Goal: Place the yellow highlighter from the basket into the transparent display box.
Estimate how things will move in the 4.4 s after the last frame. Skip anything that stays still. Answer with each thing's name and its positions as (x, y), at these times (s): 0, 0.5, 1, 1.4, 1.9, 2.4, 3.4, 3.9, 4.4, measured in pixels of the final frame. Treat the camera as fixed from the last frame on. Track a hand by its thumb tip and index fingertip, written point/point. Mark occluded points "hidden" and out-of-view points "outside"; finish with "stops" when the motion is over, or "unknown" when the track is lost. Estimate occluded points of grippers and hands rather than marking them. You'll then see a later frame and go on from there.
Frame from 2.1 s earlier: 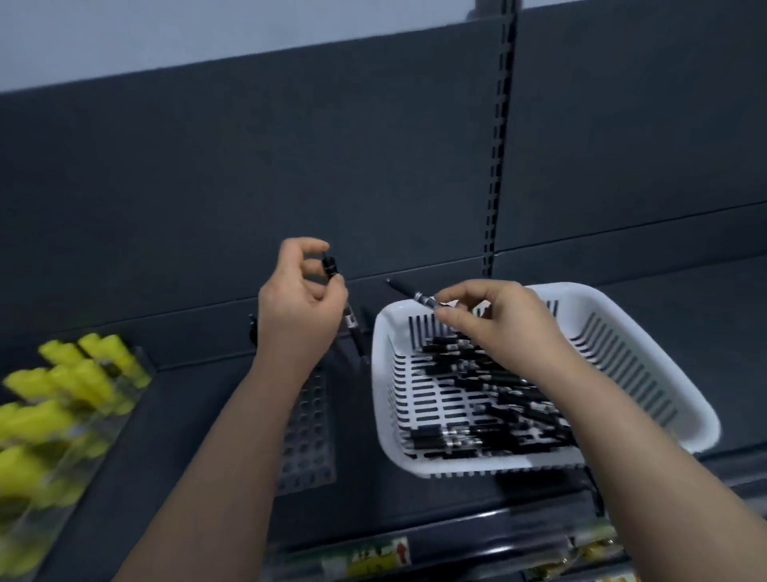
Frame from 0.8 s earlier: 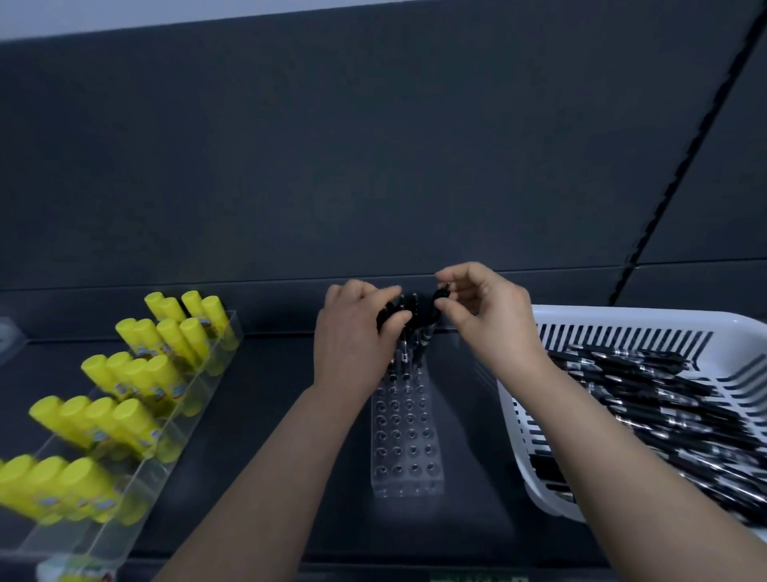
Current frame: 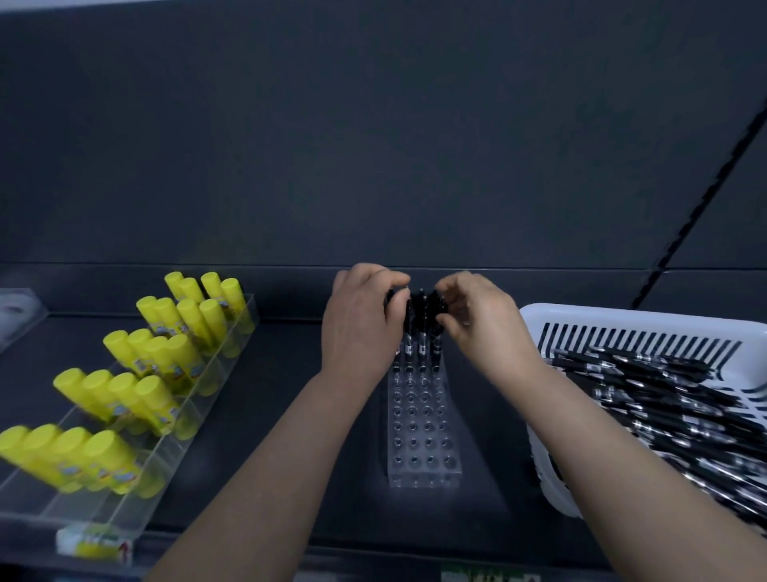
black gel pen: hidden hidden hidden (757, 397) (691, 360) (463, 313) (391, 333) (392, 343) hidden
black gel pen: hidden hidden hidden hidden (725, 416) (571, 335) (425, 331) (435, 342) hidden
left hand: (401, 288)/(403, 279) (536, 311)/(548, 303) outside outside (702, 327)/(717, 306) (455, 271)/(460, 245) (392, 332)/(378, 303) (387, 318)/(395, 301) (610, 387)/(621, 382)
right hand: (441, 319)/(436, 291) (618, 352)/(603, 332) outside outside outside (588, 321)/(584, 302) (418, 312)/(424, 291) (435, 338)/(442, 309) (749, 422)/(730, 405)

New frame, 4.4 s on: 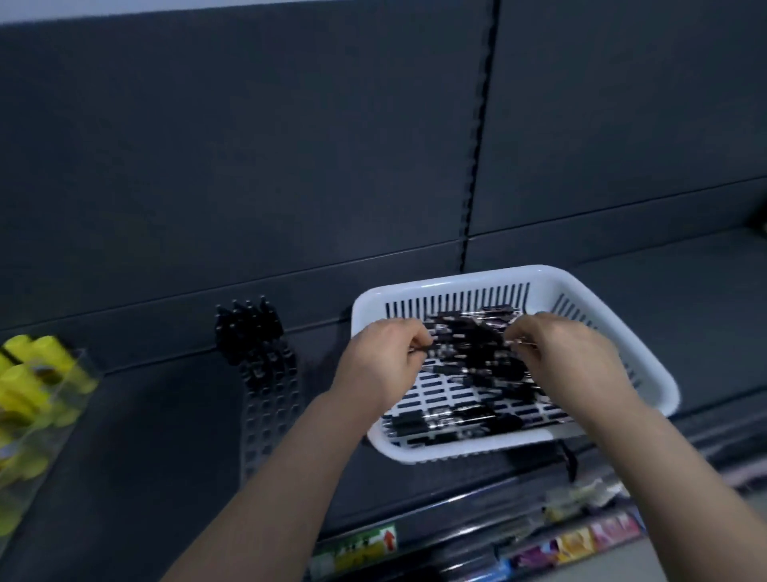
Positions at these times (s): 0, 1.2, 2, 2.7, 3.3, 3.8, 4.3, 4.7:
black gel pen: hidden (381, 305) (244, 340) (234, 344) hidden hidden hidden hidden
black gel pen: hidden (426, 360) (291, 334) (269, 332) hidden hidden hidden hidden
left hand: (420, 345)/(429, 338) (361, 271)/(355, 243) (236, 303)/(236, 285) (237, 314)/(226, 290) (246, 304)/(256, 292) (464, 337)/(470, 334) (536, 382)/(533, 376) (484, 298)/(485, 282)
right hand: (517, 343)/(506, 334) (446, 353)/(449, 342) (286, 314)/(278, 301) (269, 310)/(265, 291) (312, 322)/(308, 292) (547, 327)/(531, 319) (589, 334)/(569, 329) (549, 362)/(549, 360)

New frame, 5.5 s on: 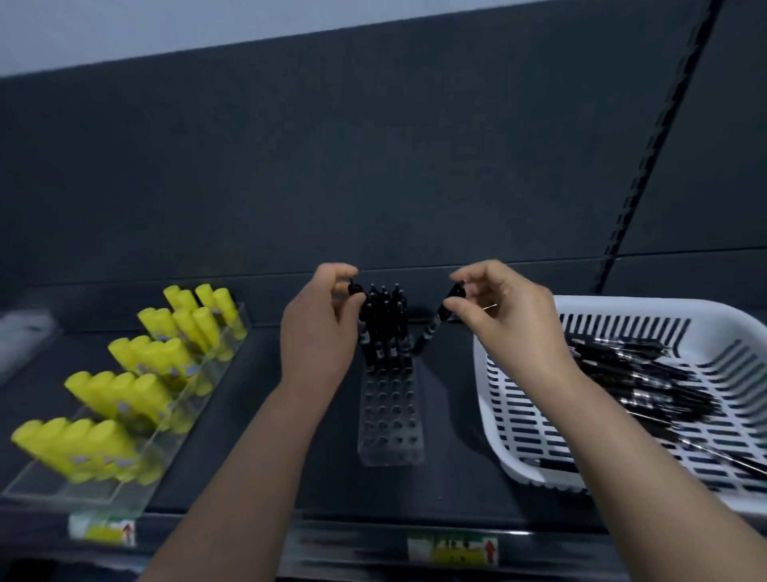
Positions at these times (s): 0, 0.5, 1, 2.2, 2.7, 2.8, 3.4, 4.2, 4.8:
black gel pen: (362, 324) (363, 347) hidden hidden hidden hidden hidden hidden hidden
black gel pen: (437, 320) (407, 319) (379, 342) hidden hidden hidden hidden hidden hidden
black gel pen: hidden hidden hidden hidden hidden hidden (553, 325) (383, 333) hidden
black gel pen: hidden hidden hidden (704, 446) (721, 374) outside (634, 290) (429, 326) (401, 344)
left hand: (358, 291)/(352, 269) (365, 330)/(362, 312) (325, 311)/(327, 294) (652, 395)/(651, 388) (615, 368)/(641, 383) (625, 390)/(645, 407) (561, 292)/(567, 256) (395, 317)/(393, 300) (372, 301)/(377, 275)
right hand: (447, 299)/(452, 280) (406, 306)/(418, 289) (369, 336)/(376, 310) outside/(751, 438) outside outside (652, 296)/(649, 264) (432, 306)/(431, 285) (396, 332)/(404, 295)

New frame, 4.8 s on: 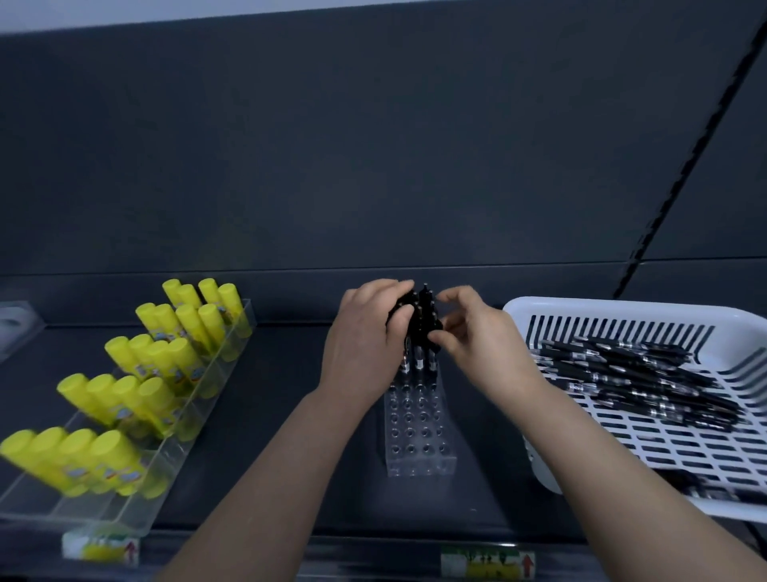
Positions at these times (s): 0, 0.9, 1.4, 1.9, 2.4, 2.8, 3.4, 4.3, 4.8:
black gel pen: hidden hidden hidden (599, 315) (449, 300) (382, 345) (385, 354) hidden hidden
black gel pen: hidden hidden hidden (594, 373) (547, 315) (450, 342) (417, 350) hidden hidden
left hand: (406, 302)/(409, 274) (668, 395)/(672, 389) (713, 407)/(709, 400) (600, 291)/(605, 248) (446, 266)/(439, 227) (376, 322)/(370, 294) (382, 345)/(381, 308) (536, 323)/(552, 315) (669, 398)/(681, 413)
right hand: (427, 336)/(436, 297) outside/(757, 372) outside/(766, 379) (637, 384)/(612, 369) (552, 294)/(560, 273) (457, 325)/(454, 298) (412, 333)/(418, 306) (619, 372)/(614, 360) outside/(764, 394)

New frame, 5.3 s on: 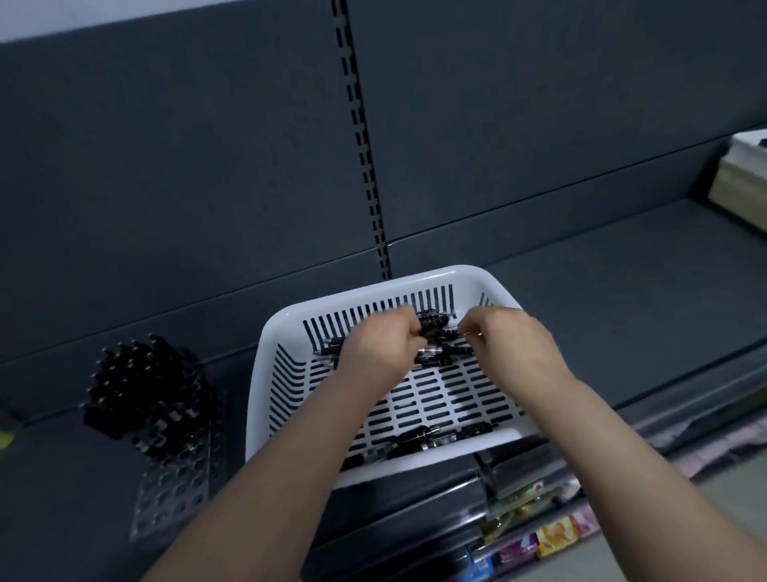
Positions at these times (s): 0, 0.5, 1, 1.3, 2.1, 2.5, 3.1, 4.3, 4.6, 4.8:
black gel pen: hidden (330, 306) (120, 385) (96, 419) (110, 424) hidden hidden hidden hidden hidden
black gel pen: hidden (405, 341) (199, 380) (166, 408) (142, 415) hidden hidden hidden hidden hidden
black gel pen: hidden hidden hidden hidden hidden hidden hidden (264, 331) (93, 387) (40, 450)
black gel pen: hidden hidden hidden hidden hidden hidden hidden (349, 351) (185, 361) (138, 434)
left hand: (423, 335)/(417, 331) (334, 284)/(322, 240) (107, 341)/(81, 329) (91, 380)/(69, 369) (122, 408)/(108, 376) (98, 400)/(102, 373) (353, 363)/(363, 349) (257, 293)/(253, 267) (63, 336)/(57, 302) (11, 396)/(10, 367)
right hand: (480, 329)/(460, 322) (443, 333)/(438, 328) (205, 339)/(197, 321) (170, 377)/(159, 363) (145, 392)/(138, 366) (169, 395)/(165, 349) (434, 343)/(425, 334) (386, 330)/(379, 328) (238, 319)/(216, 315) (171, 376)/(146, 375)

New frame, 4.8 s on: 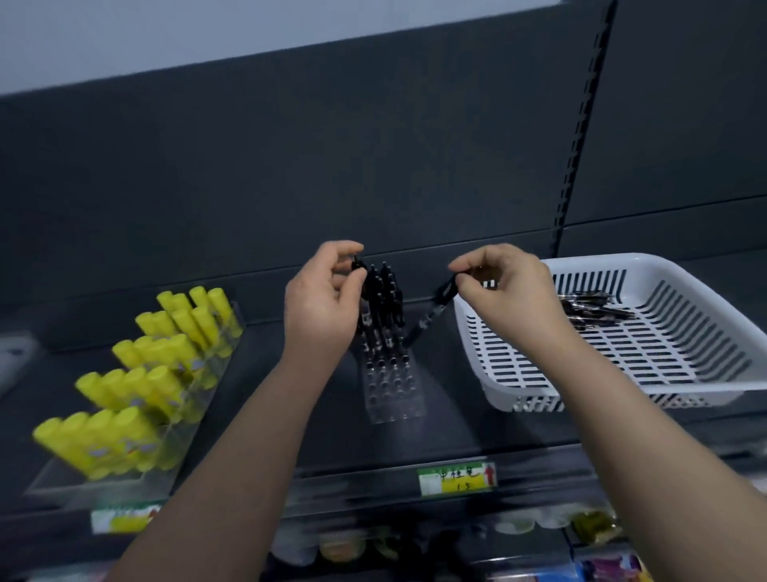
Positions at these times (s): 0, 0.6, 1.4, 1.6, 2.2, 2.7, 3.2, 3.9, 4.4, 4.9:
black gel pen: (364, 310) (361, 343) (355, 330) hidden hidden hidden hidden hidden hidden hidden
black gel pen: (431, 312) (399, 316) (389, 327) hidden hidden hidden hidden hidden hidden hidden
black gel pen: hidden hidden hidden hidden hidden (536, 322) (493, 278) (385, 318) (385, 325) hidden
black gel pen: hidden hidden hidden hidden hidden (568, 304) (549, 287) (439, 323) (422, 316) (396, 328)
left hand: (357, 268)/(360, 248) (357, 321)/(360, 303) (350, 307)/(351, 286) (402, 291)/(410, 275) (617, 384)/(600, 378) (557, 282)/(553, 279) (498, 238)/(494, 229) (383, 284)/(381, 274) (392, 297)/(387, 287) (360, 282)/(360, 274)
right hand: (462, 275)/(450, 269) (412, 293)/(404, 275) (388, 313)/(381, 293) (464, 309)/(453, 301) (673, 323)/(657, 313) (598, 308)/(583, 299) (573, 261)/(564, 261) (445, 286)/(440, 286) (425, 281)/(421, 280) (390, 302)/(391, 296)

